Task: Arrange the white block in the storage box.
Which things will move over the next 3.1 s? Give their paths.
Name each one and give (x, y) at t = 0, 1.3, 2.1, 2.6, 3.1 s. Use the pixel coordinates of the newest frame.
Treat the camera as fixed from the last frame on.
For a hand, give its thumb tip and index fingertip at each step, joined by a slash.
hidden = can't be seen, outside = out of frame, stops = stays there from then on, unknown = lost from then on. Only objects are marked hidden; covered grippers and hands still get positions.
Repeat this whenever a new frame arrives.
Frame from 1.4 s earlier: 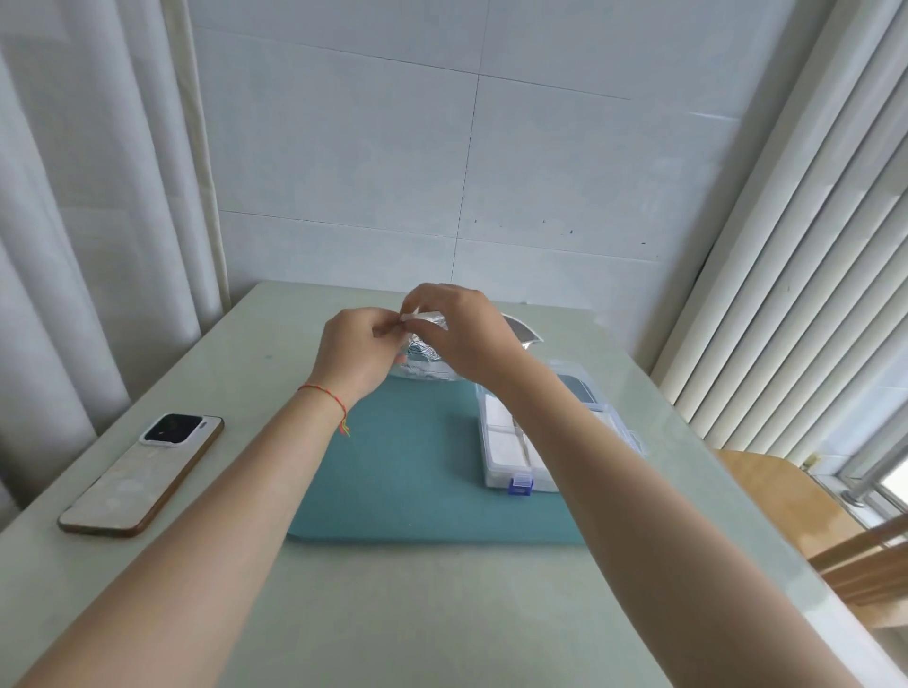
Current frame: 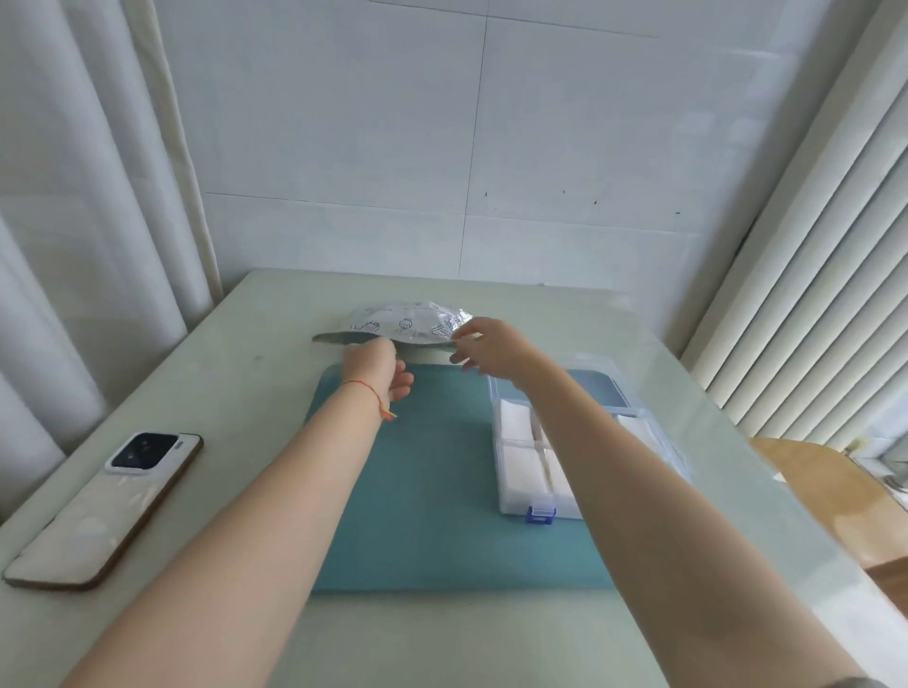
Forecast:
clear plastic storage box with blue latches: (575, 457) (560, 453) (547, 419) stops
left hand: (384, 358)/(390, 353) (528, 402)/(526, 422) (521, 456)/(523, 409) (527, 455)/(521, 415) (506, 444)/(510, 403)
right hand: (465, 342)/(455, 339) (610, 401)/(619, 440) (596, 463)/(590, 410) (599, 467)/(595, 412) (620, 436)/(610, 437)

